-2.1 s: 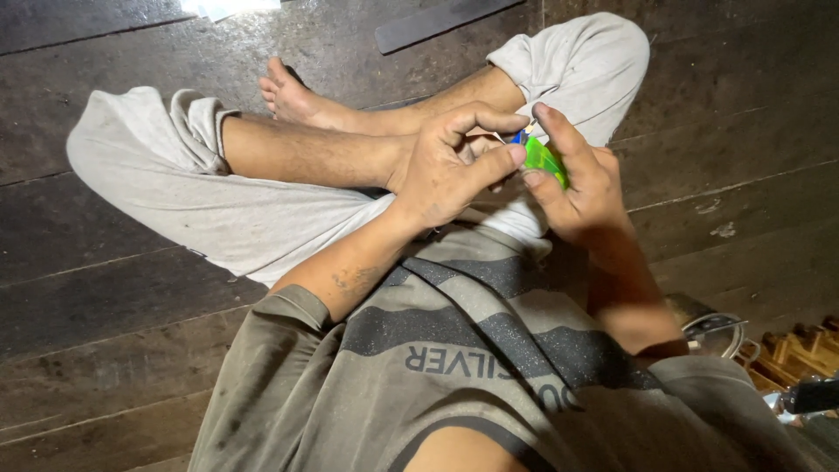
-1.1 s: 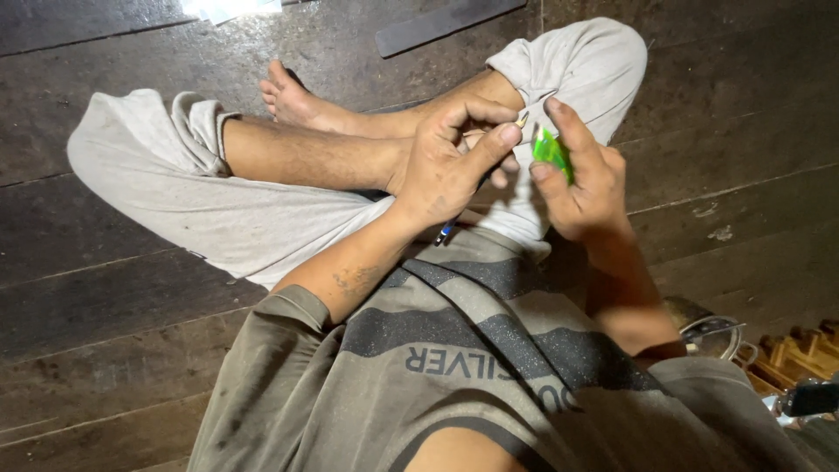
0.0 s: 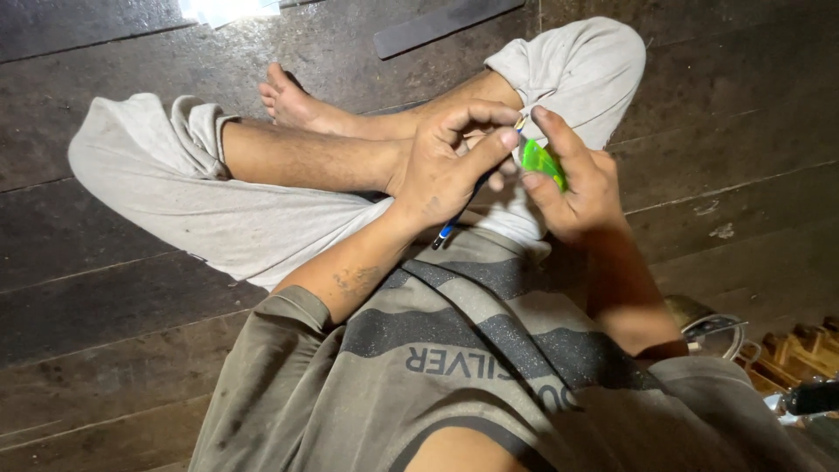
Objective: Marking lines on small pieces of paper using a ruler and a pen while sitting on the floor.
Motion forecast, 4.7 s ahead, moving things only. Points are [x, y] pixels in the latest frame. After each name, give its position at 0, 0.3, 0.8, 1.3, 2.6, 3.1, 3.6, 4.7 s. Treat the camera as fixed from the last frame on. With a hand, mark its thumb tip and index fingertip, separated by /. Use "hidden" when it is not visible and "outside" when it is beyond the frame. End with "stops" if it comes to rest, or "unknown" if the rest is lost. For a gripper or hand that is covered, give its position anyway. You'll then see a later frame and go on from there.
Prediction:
blue pencil: [477, 187] [479, 187] [451, 219] [459, 216] [479, 210] [439, 178] [501, 165] [432, 6]
green utility knife: [541, 161] [540, 160] [538, 148] [566, 123] [685, 122] [754, 285] hidden hidden
left hand: [510, 135]/[515, 115] [510, 150]/[518, 118] [514, 141]/[518, 117] [512, 144]/[514, 111] [512, 158]/[526, 126] [435, 120]/[433, 109] [463, 98]/[463, 87] outside
right hand: [517, 179]/[529, 110] [519, 180]/[531, 110] [523, 164]/[524, 109] [553, 133]/[570, 81] [661, 139]/[710, 87] [776, 289]/[774, 278] unknown

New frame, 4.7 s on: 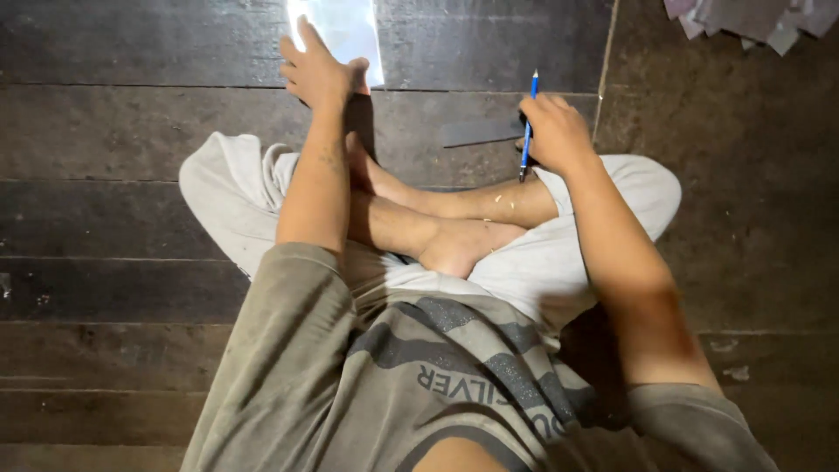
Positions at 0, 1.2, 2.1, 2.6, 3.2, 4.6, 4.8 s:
blue pencil: [528, 127] [596, 95] [598, 96] [596, 92] [600, 92] [562, 28] [534, 12]
grey metal ruler: [505, 130] [555, 58] [557, 52] [554, 44] [555, 44] outside outside
pink square sheet with dark patch: [337, 42] [433, 55] [476, 31] [484, 31] [487, 27] [480, 36] [480, 36]
left hand: [358, 66]/[299, 20] [400, 54]/[376, 6] [465, 27]/outside [490, 31]/outside [477, 57]/outside outside outside
right hand: [524, 141]/[525, 111] [570, 99]/[594, 80] [571, 97]/[597, 78] [569, 96]/[594, 77] [570, 97]/[595, 76] [523, 4]/outside [495, 11]/[492, 8]

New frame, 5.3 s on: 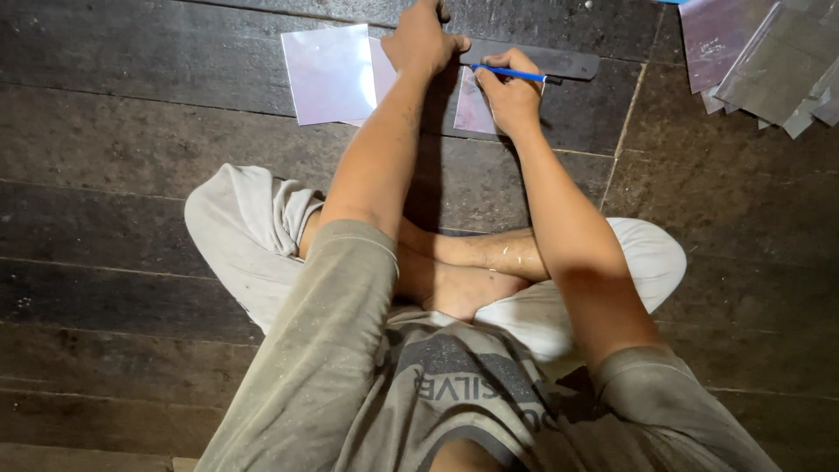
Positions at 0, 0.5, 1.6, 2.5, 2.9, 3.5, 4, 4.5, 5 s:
blue pencil: [513, 73] [537, 76] [503, 73] [583, 144] [550, 155] [607, 120] [589, 116] [529, 98] [527, 80]
grey metal ruler: [511, 59] [508, 54] [517, 58] [530, 102] [525, 145] [613, 76] [579, 76] [524, 83] [522, 64]
pink square sheet with dark patch: [485, 97] [485, 97] [485, 97] [485, 97] [485, 97] [495, 133] [504, 94] stops
left hand: [464, 46]/[445, 21] [463, 41]/[444, 18] [467, 47]/[448, 18] [476, 116]/[470, 94] [506, 144]/[505, 128] [483, 175]/[474, 122] [503, 127]/[479, 78] [504, 120]/[469, 81] [509, 122]/[472, 78]
right hand: [480, 73]/[489, 69] [503, 70]/[511, 72] [475, 70]/[484, 68] [574, 134]/[574, 124] [538, 182]/[553, 148] [580, 137]/[613, 102] [570, 137]/[596, 96] [534, 101]/[531, 73] [541, 81]/[530, 47]

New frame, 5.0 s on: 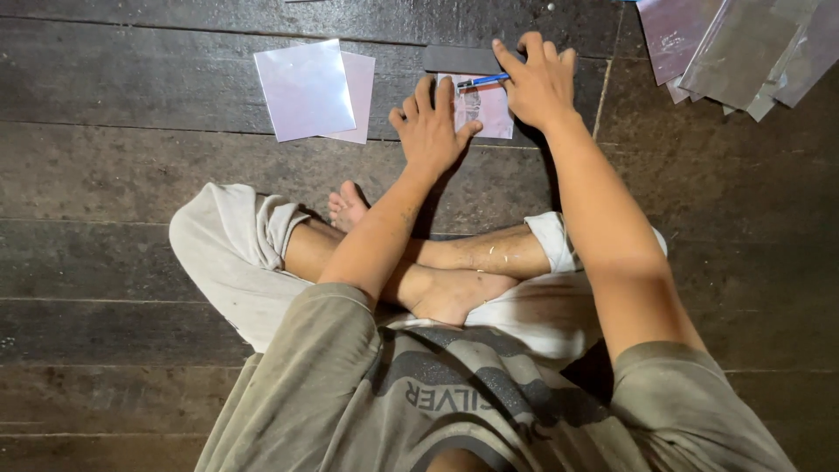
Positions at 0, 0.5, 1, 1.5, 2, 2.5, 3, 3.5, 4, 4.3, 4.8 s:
blue pencil: [498, 77] [490, 76] [511, 64] [498, 75] [498, 71] [490, 70] [559, 71] [545, 65] [549, 127] [522, 115] [600, 102]
grey metal ruler: [492, 62] [487, 60] [486, 61] [492, 58] [495, 58] [496, 57] [512, 54] [512, 55] [500, 104] [507, 139] [593, 72]
left hand: [483, 120]/[443, 79] [475, 113]/[442, 67] [443, 56]/[431, 49] [445, 52]/[427, 42] [443, 55]/[425, 45] [445, 54]/[427, 43] [441, 50]/[422, 40] [443, 49]/[424, 38] [450, 135]/[440, 122] [475, 157]/[466, 142] [456, 139]/[454, 93]
right hand: [511, 77]/[498, 44] [501, 76]/[489, 41] [510, 65]/[506, 47] [465, 76]/[474, 75] [470, 70]/[475, 72] [467, 69]/[475, 73] [528, 66]/[537, 70] [516, 63]/[525, 66] [552, 142]/[547, 99] [528, 144]/[525, 108] [565, 113]/[587, 100]

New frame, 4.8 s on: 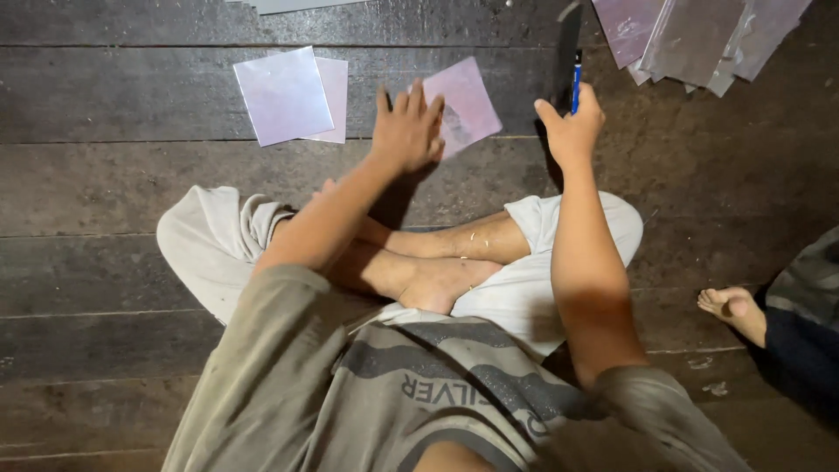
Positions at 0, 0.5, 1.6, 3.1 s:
blue pencil: [575, 92] [568, 92] [558, 92] [497, 73]
grey metal ruler: [566, 63] [553, 66] [539, 58] [475, 71]
pink square sheet with dark patch: [454, 109] [446, 77] [448, 85] [454, 91]
left hand: [439, 136]/[436, 92] [455, 121]/[445, 83] [454, 113]/[452, 62] [459, 81]/[404, 38]
right hand: [542, 105]/[563, 90] [535, 107]/[555, 88] [530, 105]/[550, 77] [497, 95]/[497, 67]

